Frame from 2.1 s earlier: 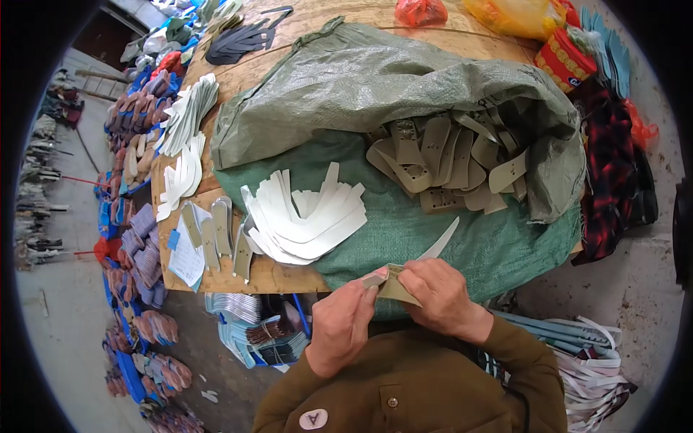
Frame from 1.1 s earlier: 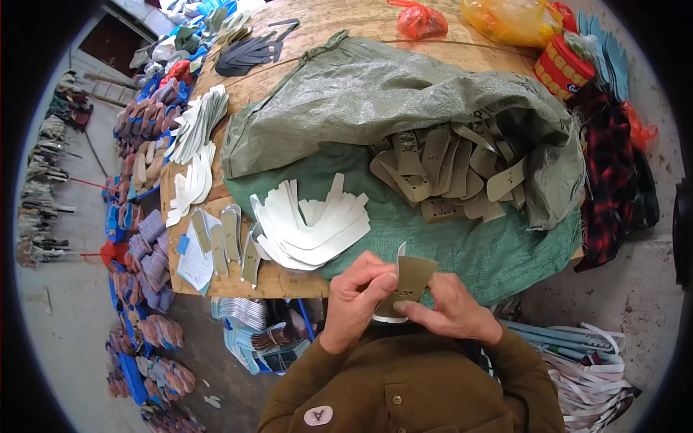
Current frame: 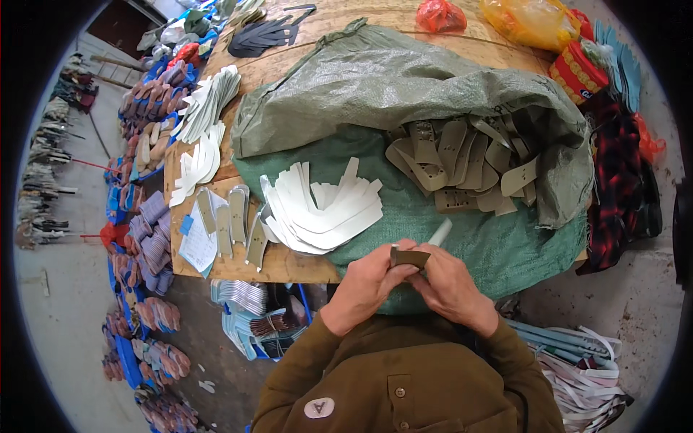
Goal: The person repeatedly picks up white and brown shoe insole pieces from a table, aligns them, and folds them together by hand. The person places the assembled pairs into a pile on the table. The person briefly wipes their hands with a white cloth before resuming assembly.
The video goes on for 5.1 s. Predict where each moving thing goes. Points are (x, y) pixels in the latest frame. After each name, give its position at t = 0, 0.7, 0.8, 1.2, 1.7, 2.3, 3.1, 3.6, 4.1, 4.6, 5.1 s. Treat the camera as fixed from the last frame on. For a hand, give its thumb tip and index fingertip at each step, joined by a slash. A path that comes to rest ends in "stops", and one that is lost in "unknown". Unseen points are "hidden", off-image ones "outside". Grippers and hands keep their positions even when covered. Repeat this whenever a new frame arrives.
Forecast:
brown insole piece with white edging: (409, 258) (394, 276) (401, 276) (407, 270) (414, 248) (415, 279) (423, 313) (425, 290) (433, 259) (410, 270) (401, 276)
left hand: (406, 268)/(410, 248) (386, 278)/(386, 268) (392, 274)/(389, 265) (399, 268)/(396, 258) (403, 257)/(399, 241) (419, 277)/(412, 270) (403, 313)/(400, 298) (412, 291)/(410, 304) (425, 269)/(426, 270) (395, 262)/(424, 285) (412, 287)/(420, 300)
right hand: (413, 277)/(410, 255) (417, 254)/(410, 250) (414, 256)/(406, 250) (426, 258)/(418, 249) (480, 237)/(461, 225) (425, 233)/(425, 255) (415, 306)/(412, 293) (426, 256)/(427, 260) (457, 209)/(435, 220) (442, 231)/(421, 230) (405, 266)/(403, 261)

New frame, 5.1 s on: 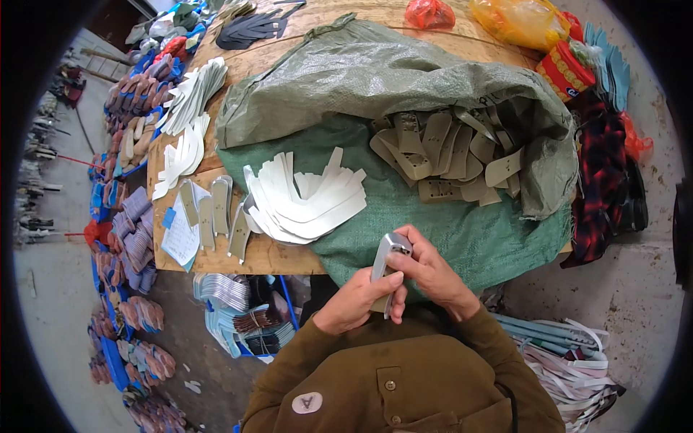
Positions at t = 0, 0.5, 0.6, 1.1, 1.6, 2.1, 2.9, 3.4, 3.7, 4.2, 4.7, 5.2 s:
brown insole piece with white edging: (387, 265) (385, 261) (389, 266) (388, 265) (237, 215) (204, 199) (202, 193) stops
left hand: (398, 276)/(406, 290) (376, 250)/(410, 271) (378, 250)/(409, 273) (378, 243)/(406, 272) (240, 223)/(251, 222) (209, 206)/(187, 203) (329, 380)/(331, 375) (338, 378)/(336, 376) (341, 371)/(334, 357) (347, 367)/(339, 350) (338, 371)/(332, 355) (252, 399)/(262, 396)
right hand: (390, 255)/(388, 250) (411, 232)/(400, 249) (407, 228)/(397, 243) (399, 227)/(385, 232) (331, 228)/(324, 201) (397, 212)/(392, 210) (341, 355)/(338, 347) (358, 369)/(360, 365) (344, 362)/(347, 355) (342, 351)/(349, 348) (342, 344)/(346, 337) (337, 341)/(326, 334)

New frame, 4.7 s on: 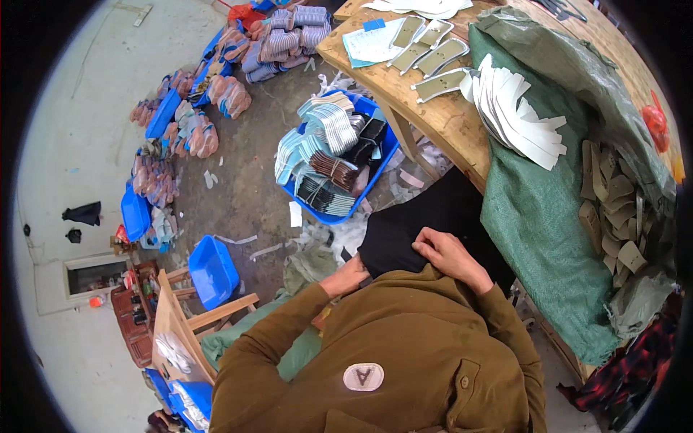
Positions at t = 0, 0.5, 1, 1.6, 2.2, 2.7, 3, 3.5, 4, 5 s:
white cloth face mask: hidden (296, 204) (412, 204) (421, 206) (398, 217) (394, 223) (405, 216) (400, 215) (400, 215) (409, 243)
dark gray fabric strip: hidden hidden hidden (355, 238) (345, 240) (337, 242) (353, 231) hidden hidden hidden
left hand: (379, 264)/(386, 249) (285, 211)/(296, 217) (371, 236)/(381, 239) (376, 266)/(372, 250) (374, 254)/(371, 250) (369, 276)/(362, 270) (372, 281)/(367, 277) (377, 293)/(391, 270) (396, 268)/(404, 253) (404, 219)/(400, 210)
right hand: (417, 245)/(422, 245) (418, 239)/(413, 224) (430, 215)/(423, 204) (433, 214)/(425, 210) (411, 222)/(405, 217) (407, 227)/(405, 224) (417, 223)/(412, 219) (413, 224)/(410, 218) (412, 220)/(416, 217) (418, 231)/(411, 220)

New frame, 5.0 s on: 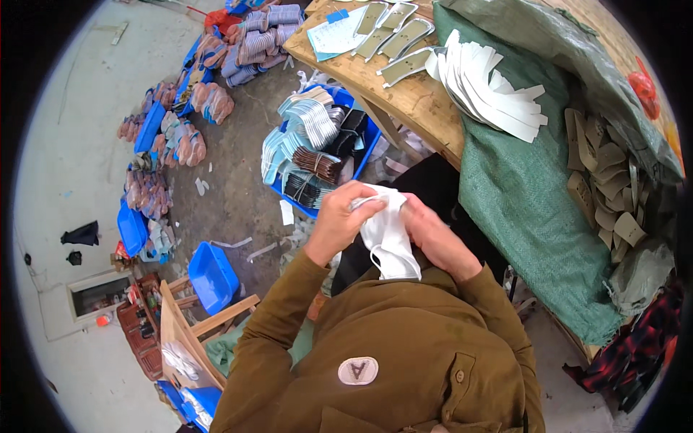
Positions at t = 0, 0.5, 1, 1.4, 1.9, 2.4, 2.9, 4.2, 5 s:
white cloth face mask: (387, 231) (418, 224) (438, 194) (439, 202) (434, 204) (429, 211) (427, 185) (556, 155) (647, 237)
small crumpled white tissue: hidden (344, 254) (365, 242) (356, 244) (357, 246) hidden hidden hidden hidden
left hand: (379, 206)/(375, 198) (338, 253)/(340, 248) (362, 237)/(361, 230) (362, 254)/(365, 231) (362, 242)/(376, 223) (353, 236)/(360, 224) (356, 236)/(365, 225) (535, 176)/(538, 139) (592, 188)/(584, 209)
right hand: (394, 218)/(387, 207) (426, 210)/(417, 195) (452, 193)/(441, 182) (453, 201)/(444, 180) (450, 200)/(440, 185) (447, 204)/(439, 199) (445, 182)/(437, 172) (582, 182)/(584, 175) (653, 275)/(656, 261)

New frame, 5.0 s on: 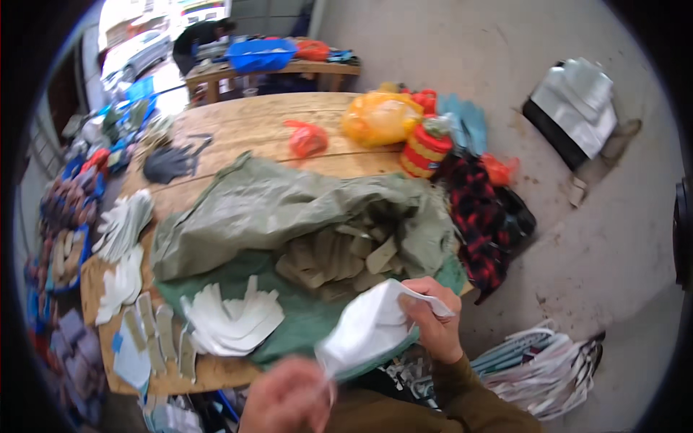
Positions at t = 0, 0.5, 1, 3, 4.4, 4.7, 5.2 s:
white cloth face mask: (370, 323) (414, 379) (428, 373) hidden hidden hidden hidden
left hand: (316, 392)/(327, 385) outside outside outside/(278, 425) outside outside (305, 412)/(303, 378)
right hand: (405, 300)/(398, 291) (425, 376)/(408, 355) (436, 377)/(422, 350) unknown

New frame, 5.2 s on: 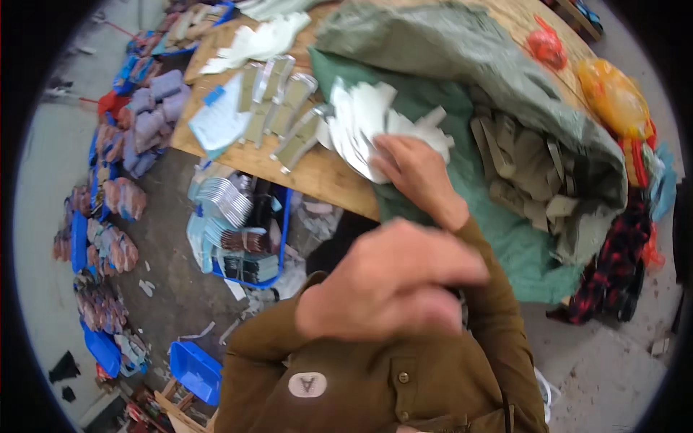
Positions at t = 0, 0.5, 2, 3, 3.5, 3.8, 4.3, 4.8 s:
white V-shaped strip: hidden (409, 147) (484, 214) (439, 223) (434, 224) (438, 222) (457, 213) (485, 230)
brown insole piece: hidden hidden hidden (491, 236) (470, 235) (473, 235) (466, 251) (464, 261)
left hand: (440, 327)/(465, 274) (412, 213)/(398, 173) (463, 193)/(478, 194) (430, 207)/(451, 211) (431, 213)/(454, 225) (435, 213)/(456, 226) (445, 208)/(450, 217) (447, 238)/(452, 230)
right hand: (387, 158)/(388, 141) (452, 155)/(448, 141) (533, 192)/(541, 182) (486, 247)/(495, 228) (461, 250)/(472, 231) (463, 249)/(476, 230) (460, 262)/(478, 242) (467, 265)/(474, 248)

